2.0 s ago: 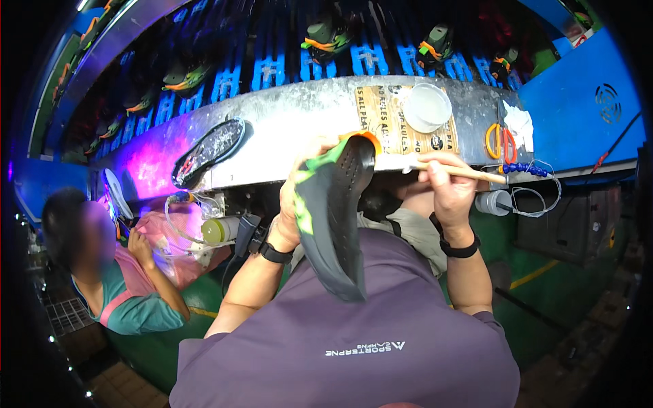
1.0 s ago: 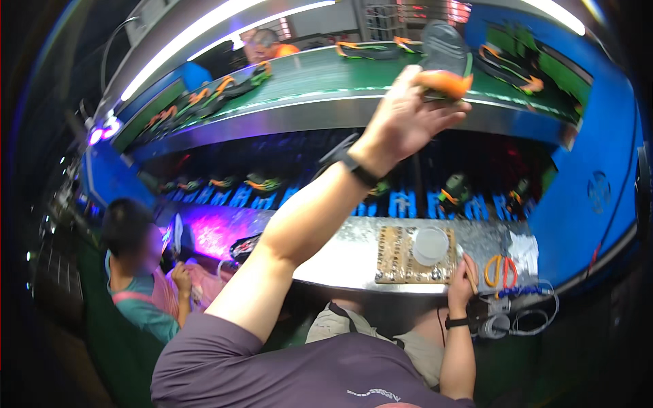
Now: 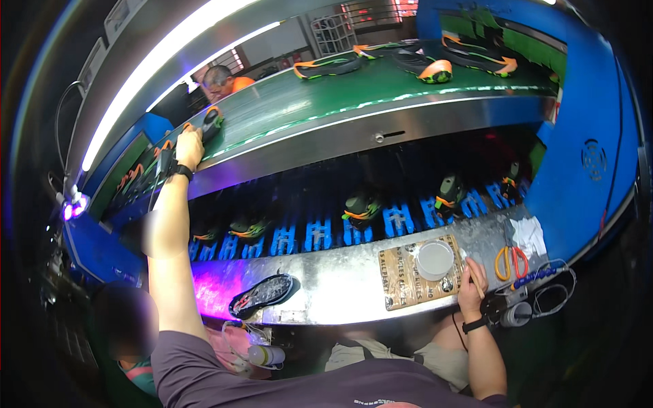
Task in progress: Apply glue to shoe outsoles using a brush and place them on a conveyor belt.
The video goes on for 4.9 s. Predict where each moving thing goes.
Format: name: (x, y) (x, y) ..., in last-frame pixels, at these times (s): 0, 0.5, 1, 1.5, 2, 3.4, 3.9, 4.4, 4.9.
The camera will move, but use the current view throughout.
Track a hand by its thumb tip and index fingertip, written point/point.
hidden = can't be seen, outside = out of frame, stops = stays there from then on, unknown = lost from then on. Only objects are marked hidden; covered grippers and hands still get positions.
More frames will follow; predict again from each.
wooden-handled glue brush: (472, 273) (473, 272) (484, 257) (469, 255) (409, 295) (465, 272) (441, 287) (417, 309) (418, 328)
black outsole with orange and green trim: (209, 124) (221, 132) (321, 282) (351, 337) (335, 333) (363, 323) (366, 323) (365, 324) (367, 320)
left hand: (198, 142)/(201, 136) (226, 135)/(206, 134) (312, 272)/(328, 267) (334, 324)/(361, 323) (321, 317)/(343, 317) (347, 322)/(352, 297) (351, 321)/(352, 294) (345, 323)/(350, 291) (343, 319)/(346, 286)
right hand: (468, 270)/(468, 261) (468, 267)/(469, 259) (471, 254)/(468, 249) (452, 257)/(452, 254) (395, 303)/(393, 299) (448, 272)/(448, 267) (422, 288)/(421, 282) (398, 311)/(394, 308) (400, 330)/(397, 326)

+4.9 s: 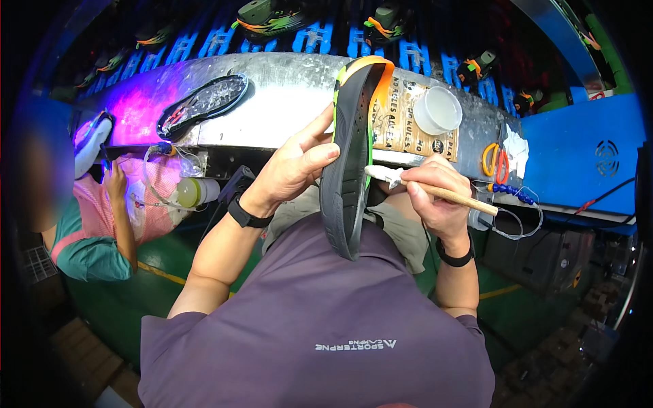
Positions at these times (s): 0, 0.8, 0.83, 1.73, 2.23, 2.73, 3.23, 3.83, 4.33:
wooden-handled glue brush: (434, 190) (450, 146) (454, 148) (476, 152) (473, 153) (490, 146) (473, 125) (439, 145) (414, 153)
black outsole with orange and green trim: (353, 156) (341, 154) (340, 151) outside hidden hidden hidden hidden hidden
black outsole with orange and green trim: hidden hidden hidden hidden hidden hidden (298, 165) (329, 139) (333, 129)
left hand: (338, 147)/(339, 101) (334, 147)/(344, 107) (328, 138)/(342, 105) unknown
right hand: (408, 184)/(408, 178) (426, 140)/(424, 132) (432, 141)/(429, 132) (474, 145)/(476, 138) (472, 145)/(474, 138) (485, 137)/(484, 130) (459, 118)/(458, 119) (419, 138)/(415, 132) (389, 148)/(388, 141)

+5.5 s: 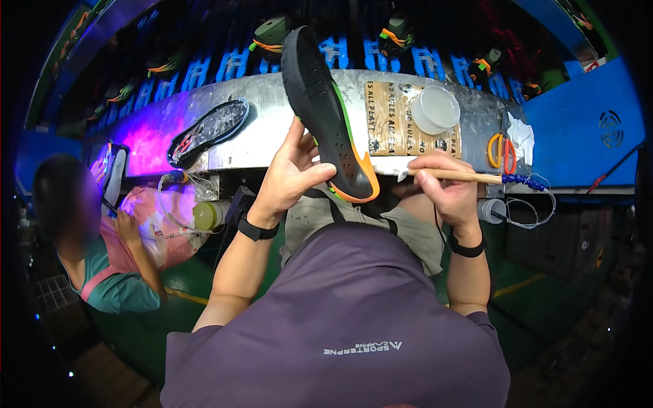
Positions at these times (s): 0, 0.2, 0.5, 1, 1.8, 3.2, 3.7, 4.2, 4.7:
wooden-handled glue brush: (449, 175) (432, 175) (436, 173) (429, 164) (483, 133) (430, 185) (430, 185) (481, 155) (474, 145)
black outsole with orange and green trim: (325, 114) (337, 118) (342, 122) (343, 124) (311, 131) (313, 105) (331, 219) (293, 108) outside
left hand: (334, 170)/(316, 106) (344, 179)/(327, 105) (346, 177)/(334, 106) (341, 175)/(335, 106) (294, 138)/(323, 131) (352, 189)/(339, 136) (352, 185)/(345, 147) (292, 143)/(302, 110) outside
right hand: (420, 173)/(414, 167) (406, 179)/(402, 175) (411, 174)/(405, 169) (406, 165)/(400, 158) (466, 125)/(466, 122) (405, 180)/(404, 174) (407, 182)/(403, 179) (473, 143)/(474, 129) (470, 136)/(470, 127)

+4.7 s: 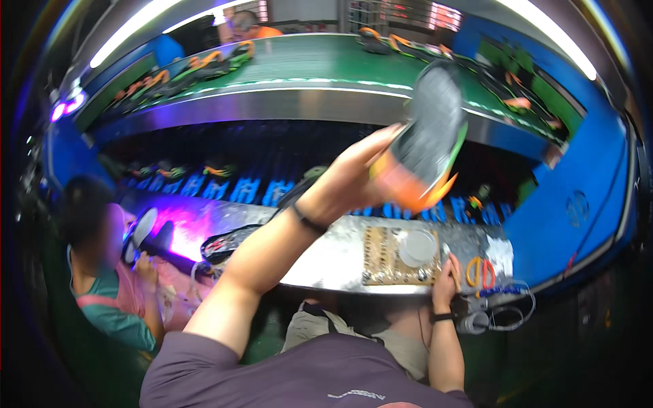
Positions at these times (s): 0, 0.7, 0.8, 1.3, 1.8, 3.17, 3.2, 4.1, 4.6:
wooden-handled glue brush: (453, 269) (449, 270) (447, 270) (446, 268) (456, 253) (372, 264) (372, 265) (443, 266) (423, 271)
black outsole with orange and green trim: (426, 138) (450, 75) stops
black outsole with orange and green trim: (227, 61) (227, 61) (230, 60) (239, 79) (305, 229) (309, 301) (308, 302) (328, 297) (332, 294)
left hand: (395, 132)/(429, 145) (209, 81)/(208, 71) (204, 82)/(208, 73) (227, 68)/(212, 67) (289, 220)/(304, 212) (301, 284)/(325, 291) (300, 283)/(324, 290) (318, 293)/(332, 266) (323, 290)/(335, 261)
right hand: (448, 263)/(449, 255) (445, 264)/(446, 256) (444, 264)/(445, 256) (443, 262)/(444, 255) (445, 248)/(443, 247) (359, 271)/(358, 267) (359, 271)/(357, 267) (425, 262)/(425, 257) (407, 267)/(406, 261)

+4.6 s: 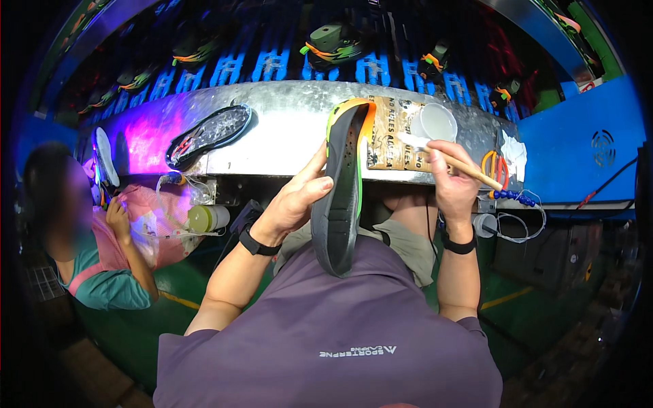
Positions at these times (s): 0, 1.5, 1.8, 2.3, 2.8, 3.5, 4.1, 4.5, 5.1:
wooden-handled glue brush: (454, 162) (432, 199) (441, 156) (441, 185) (485, 167) (468, 165) (465, 165) (486, 149) (478, 137)
black outsole with orange and green trim: (341, 186) (338, 181) (349, 192) (334, 173) (296, 160) outside outside hidden hidden
black outsole with orange and green trim: hidden hidden hidden hidden outside outside outside (261, 135) (327, 195)
left hand: (332, 183)/(341, 141) (330, 171)/(341, 131) (349, 188)/(355, 139) (325, 157)/(340, 132) (283, 190)/(292, 156) unknown
right hand: (434, 153)/(433, 145) (405, 200)/(400, 190) (417, 151)/(414, 143) (420, 184)/(415, 177) (481, 159)/(481, 148) (465, 158)/(465, 151) (460, 157)/(461, 152) (474, 139)/(471, 135) (462, 131)/(461, 129)

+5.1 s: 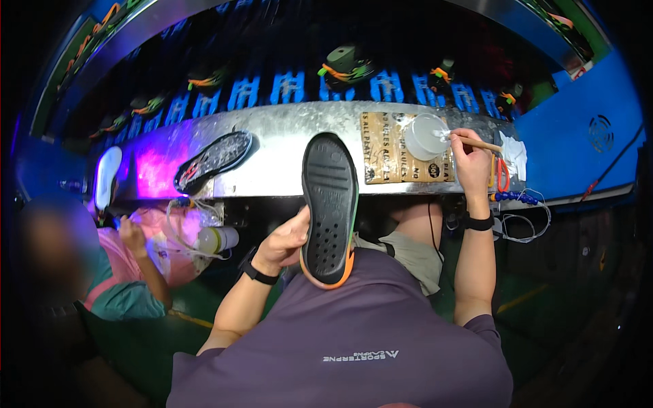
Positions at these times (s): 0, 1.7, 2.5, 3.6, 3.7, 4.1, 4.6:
wooden-handled glue brush: (471, 142) (464, 162) (420, 197) (424, 203) (421, 204) (461, 165) (471, 163)
black outsole with orange and green trim: (329, 210) (320, 158) (329, 150) (329, 154) (331, 153) (328, 156) (317, 144)
left hand: (309, 238)/(337, 201) (319, 193)/(317, 152) (335, 201)/(318, 139) (330, 194)/(321, 139) (332, 197)/(321, 139) (321, 191)/(322, 146) (319, 183)/(315, 143)
right hand: (455, 137)/(454, 136) (447, 155)/(448, 151) (398, 198)/(396, 191) (400, 201)/(395, 198) (398, 206)/(394, 203) (437, 158)/(434, 153) (451, 156)/(450, 152)

